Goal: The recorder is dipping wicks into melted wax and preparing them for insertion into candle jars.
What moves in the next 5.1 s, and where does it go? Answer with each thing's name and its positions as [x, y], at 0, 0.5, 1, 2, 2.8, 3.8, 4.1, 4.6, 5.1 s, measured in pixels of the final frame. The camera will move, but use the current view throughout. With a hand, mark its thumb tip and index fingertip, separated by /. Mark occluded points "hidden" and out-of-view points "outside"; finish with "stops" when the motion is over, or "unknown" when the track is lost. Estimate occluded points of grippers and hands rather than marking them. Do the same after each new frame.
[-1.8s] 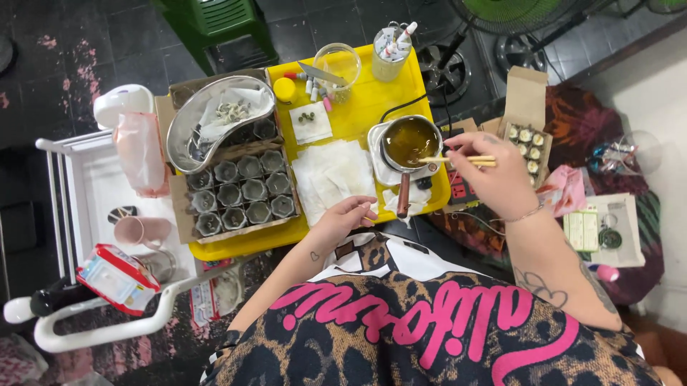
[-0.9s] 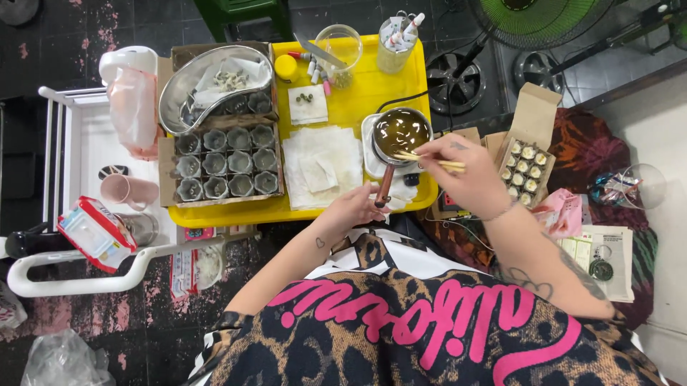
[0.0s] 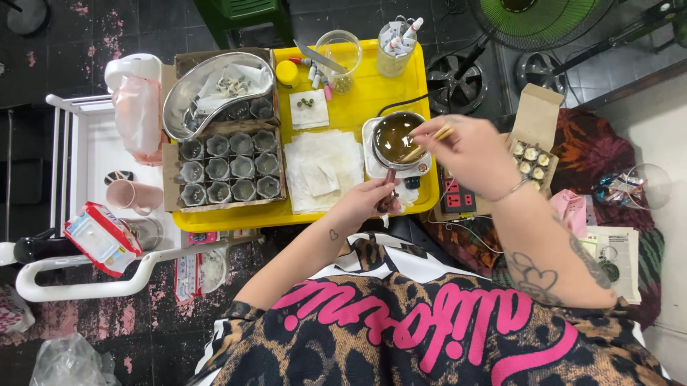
small metal saucepan with wooden handle: [400, 140] [398, 142] [391, 143] [391, 145] [393, 142] [395, 145] [396, 144] [395, 147] [352, 143]
pair of wooden chopsticks: [426, 145] [432, 121] [411, 141] [408, 124] [408, 142] [413, 125] [443, 128] [419, 148] [394, 149]
left hand: [389, 185]/[400, 184] [386, 187]/[399, 187] [386, 190]/[398, 188] [386, 193]/[397, 192] [388, 192]/[398, 193] [386, 191]/[397, 192] [391, 189]/[396, 195] [390, 194]/[386, 202] [351, 195]/[352, 198]
right hand: [420, 140]/[419, 134] [431, 120]/[423, 109] [406, 140]/[400, 129] [407, 124]/[400, 114] [404, 142]/[394, 133] [409, 128]/[401, 122] [436, 124]/[430, 116] [414, 145]/[407, 137] [389, 151]/[382, 144]

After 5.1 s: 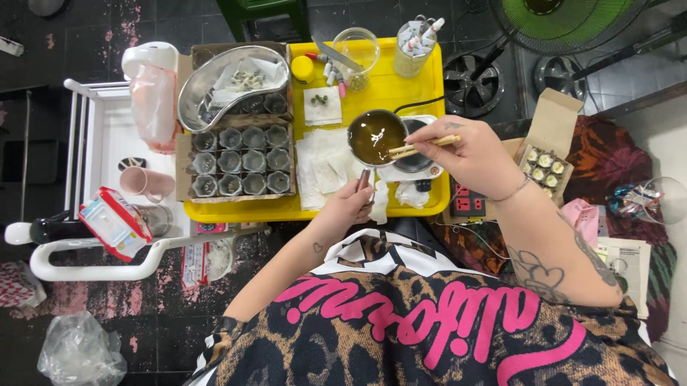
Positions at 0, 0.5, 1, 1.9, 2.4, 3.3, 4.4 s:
small metal saucepan with wooden handle: [377, 138] [339, 141] [344, 140] [358, 125] stops
pair of wooden chopsticks: [424, 146] [374, 146] [372, 143] [355, 151] [349, 137] stops
left hand: [372, 190]/[372, 194] [339, 191]/[340, 194] [346, 188]/[342, 193] [342, 166]/[335, 129] [350, 139]/[351, 133] [347, 136]/[347, 127] [347, 136]/[347, 127]
right hand: [419, 148]/[412, 140] [370, 150]/[365, 141] [368, 145]/[365, 137] [351, 154]/[359, 150] [377, 157]/[386, 140] [431, 181]/[452, 182] [430, 181]/[449, 184]

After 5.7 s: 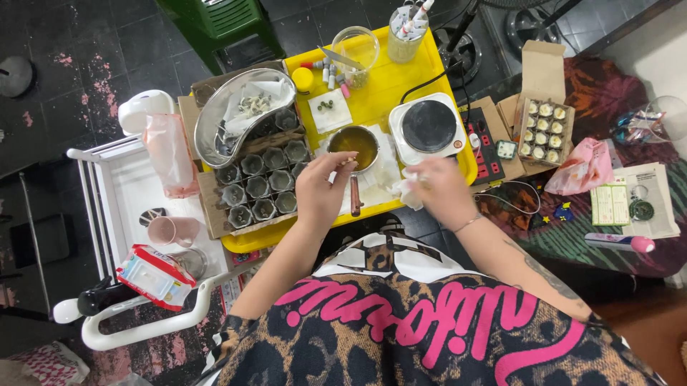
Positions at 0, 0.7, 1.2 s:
pair of wooden chopsticks: [349, 161] [358, 163] [363, 161]
crumpled white tissue: [409, 191] [437, 179] [428, 187]
left hand: [354, 165]/[352, 155] [358, 167]/[358, 157] [367, 164]/[369, 154]
right hand: [410, 185]/[412, 174] [428, 198]/[420, 196] [414, 181]/[419, 166]

